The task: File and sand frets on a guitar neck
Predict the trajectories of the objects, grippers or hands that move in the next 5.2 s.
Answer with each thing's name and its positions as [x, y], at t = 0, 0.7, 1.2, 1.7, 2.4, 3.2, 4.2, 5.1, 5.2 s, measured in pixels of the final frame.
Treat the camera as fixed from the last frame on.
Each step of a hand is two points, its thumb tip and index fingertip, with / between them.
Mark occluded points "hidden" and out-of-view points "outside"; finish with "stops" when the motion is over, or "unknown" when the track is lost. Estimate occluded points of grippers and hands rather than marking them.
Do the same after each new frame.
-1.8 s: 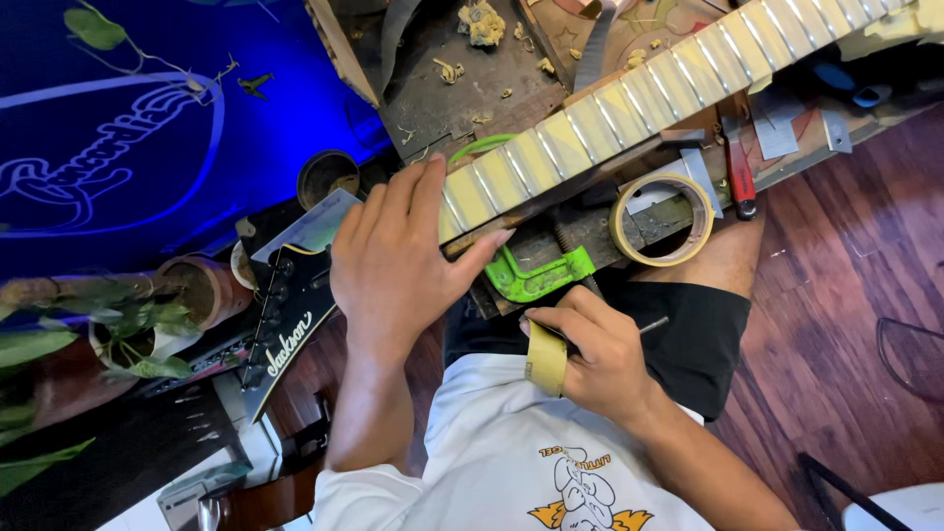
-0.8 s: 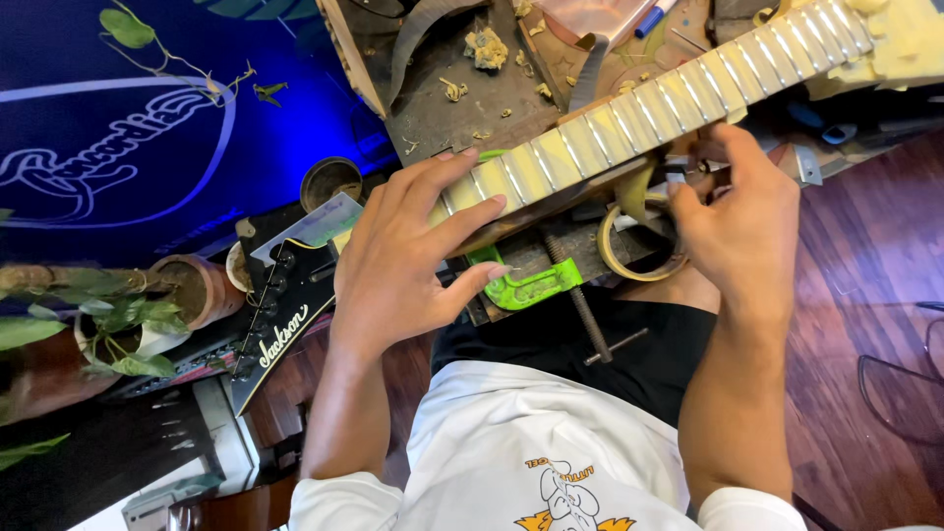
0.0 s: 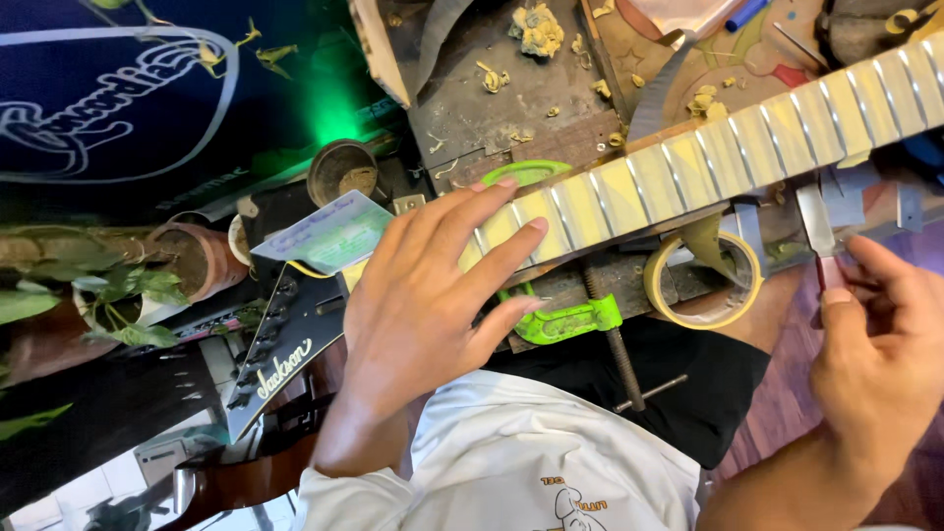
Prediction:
red-handled metal tool: [828, 265] [814, 225] stops
file with black and blue handle: [922, 149] [922, 149] [926, 168] [802, 238] [611, 347] [616, 374] [601, 353] [613, 352] [624, 352]
left hand: [540, 300]/[536, 227] [551, 278]/[545, 218] [555, 278]/[549, 218] [545, 279]/[546, 220] [521, 237]/[551, 229] [546, 234]/[554, 215] [552, 237]/[559, 215] [530, 233]/[560, 228] [524, 233]/[561, 229]
right hand: [842, 290]/[856, 245] outside [916, 196]/outside unknown

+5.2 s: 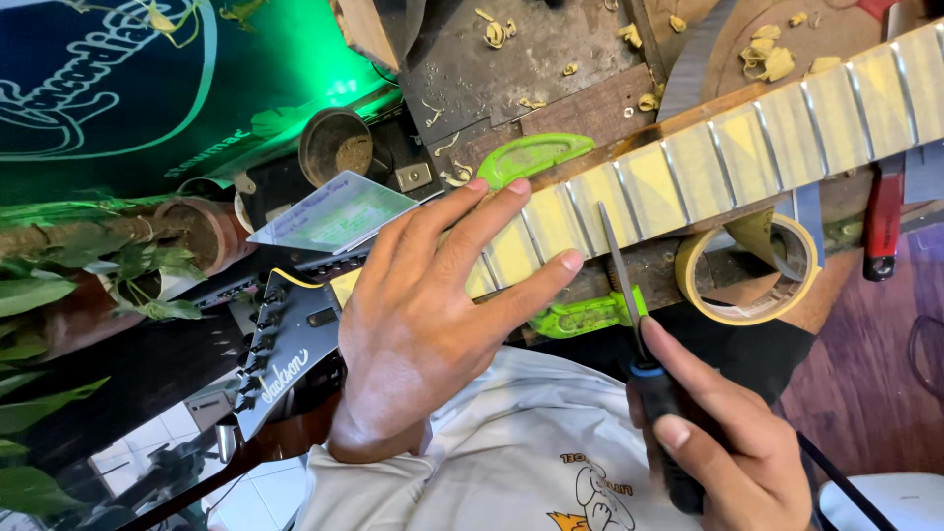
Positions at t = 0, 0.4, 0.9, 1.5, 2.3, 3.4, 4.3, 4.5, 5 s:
file with black and blue handle: [647, 372] [636, 395] [634, 375] [640, 382] [624, 383] [634, 372] [694, 356] [781, 373] [729, 390]
left hand: [533, 261]/[576, 255] [551, 258]/[577, 250] [548, 260]/[579, 252] [549, 259]/[584, 252] [547, 258]/[586, 253] [538, 258]/[583, 251] [513, 258]/[578, 251] [480, 260]/[595, 246] [518, 288]/[556, 290]
right hand: [660, 425]/[651, 329] [649, 436]/[640, 349] [648, 430]/[643, 337] [652, 435]/[648, 340] [632, 428]/[627, 334] [648, 424]/[634, 324] [689, 412]/[719, 310] [753, 425]/[821, 322] [719, 438]/[765, 350]

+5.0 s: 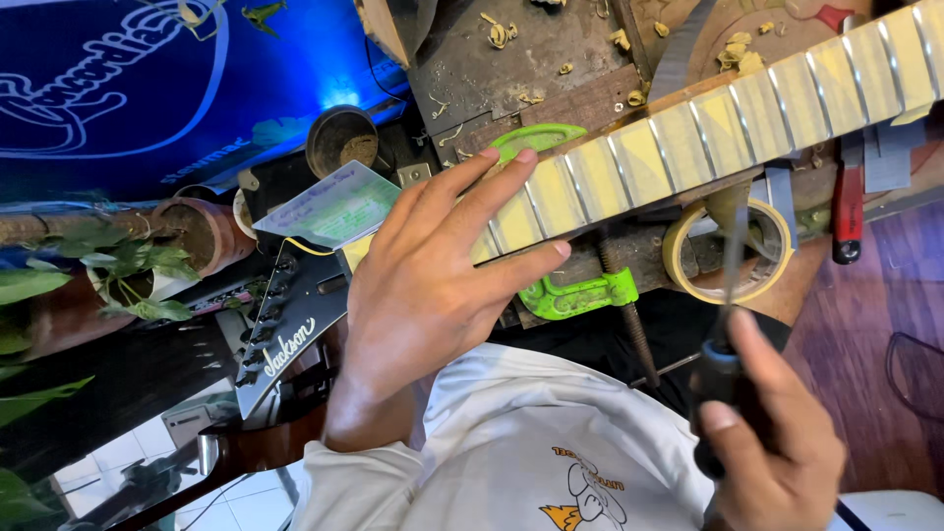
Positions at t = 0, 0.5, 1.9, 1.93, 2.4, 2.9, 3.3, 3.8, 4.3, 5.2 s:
file with black and blue handle: [720, 357] [636, 345] [619, 317] [610, 309] [626, 347] [613, 337] [627, 348] [624, 347] [641, 346] [788, 332]
left hand: [524, 249]/[560, 247] [506, 224]/[576, 220] [531, 227]/[583, 214] [529, 225]/[582, 213] [522, 219]/[579, 213] [512, 215]/[576, 213] [525, 218]/[586, 216] [498, 213]/[580, 213] [525, 222]/[581, 213] [509, 225]/[585, 221]
right hand: [711, 402]/[752, 318] [628, 397]/[629, 327] [626, 372]/[628, 300] [622, 360]/[625, 287] [633, 394]/[637, 327] [622, 382]/[624, 309] [635, 392]/[637, 318] [632, 396]/[635, 322] [627, 395]/[630, 323] [764, 366]/[826, 309]

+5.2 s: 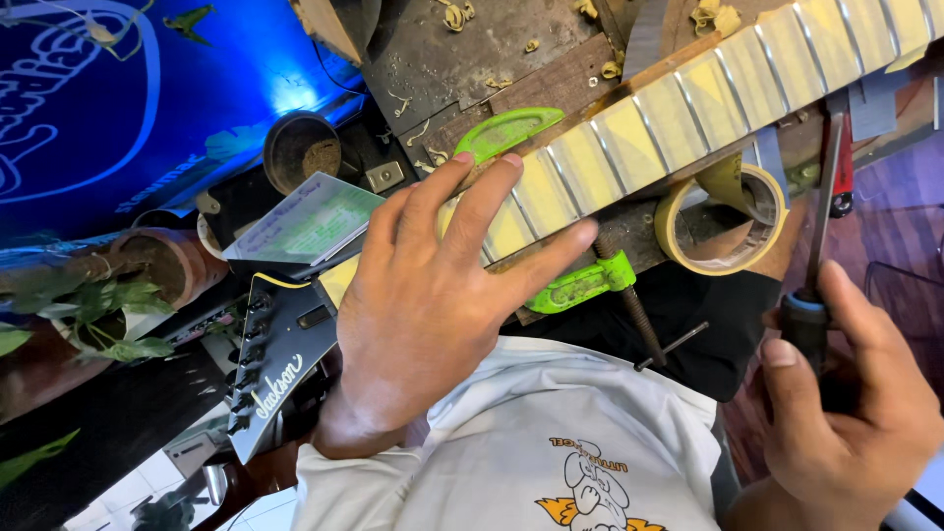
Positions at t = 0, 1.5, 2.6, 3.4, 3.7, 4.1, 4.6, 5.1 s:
file with black and blue handle: [805, 308] [650, 339] [789, 132] stops
small gray sandpaper piece: hidden hidden hidden [708, 279] [611, 226] stops
left hand: [500, 234]/[582, 221] [506, 246]/[568, 222] [489, 227]/[587, 206] [566, 210]/[572, 182] [549, 210]/[571, 188] [543, 208]/[573, 186] [553, 202]/[570, 181] [552, 203]/[573, 182]
right hand: [776, 338]/[832, 273] [665, 368]/[634, 294] outside [729, 279]/[722, 258] [623, 235]/[633, 210] [613, 231]/[630, 209] [611, 222]/[627, 211] [612, 233]/[627, 216]

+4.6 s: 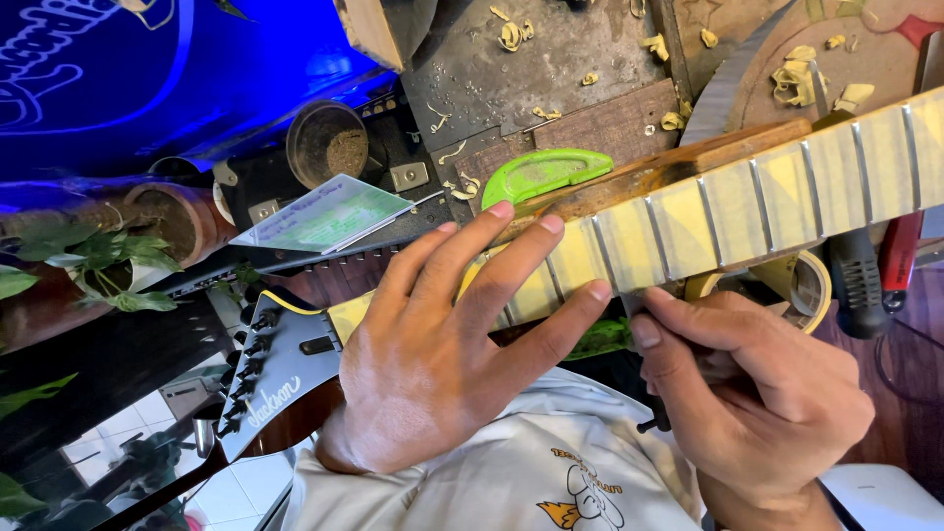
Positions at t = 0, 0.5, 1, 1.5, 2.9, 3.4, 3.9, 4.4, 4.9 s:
left hand: [583, 288]/[606, 276] [582, 289]/[609, 276] [596, 293]/[607, 275] [591, 294]/[610, 277] [583, 288]/[611, 276] [592, 293]/[581, 262] [596, 295]/[571, 254] [595, 294]/[571, 253] [583, 316]/[571, 245]
right hand: [640, 308]/[660, 301] [639, 313]/[658, 299] [647, 313]/[674, 298] [641, 304]/[672, 304] [648, 299]/[674, 300] [641, 306]/[662, 299] [644, 308]/[681, 293] [640, 303]/[666, 302] [642, 298]/[663, 302]

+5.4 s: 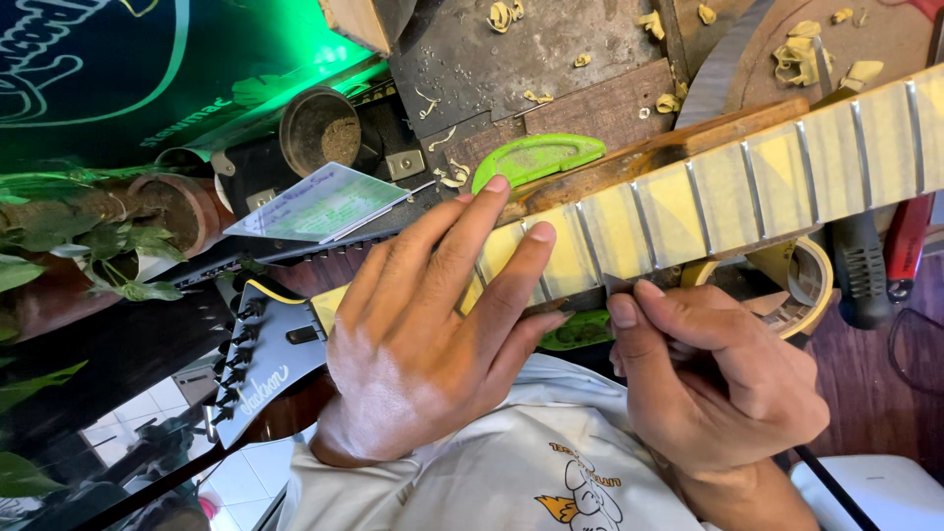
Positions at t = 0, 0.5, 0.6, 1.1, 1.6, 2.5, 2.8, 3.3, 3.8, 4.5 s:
small gray sandpaper piece: [618, 285] [642, 291] [642, 285] [640, 289] [626, 275] [620, 273] [620, 271] [654, 278] [624, 283] [625, 271]
right hand: [630, 285]/[646, 297] [650, 304]/[679, 275] [648, 298]/[686, 271] [636, 299]/[680, 270] [631, 285]/[657, 264] [627, 280]/[643, 274] [625, 277]/[640, 271] [662, 296]/[708, 272] [635, 296]/[679, 271] [637, 281]/[660, 266]

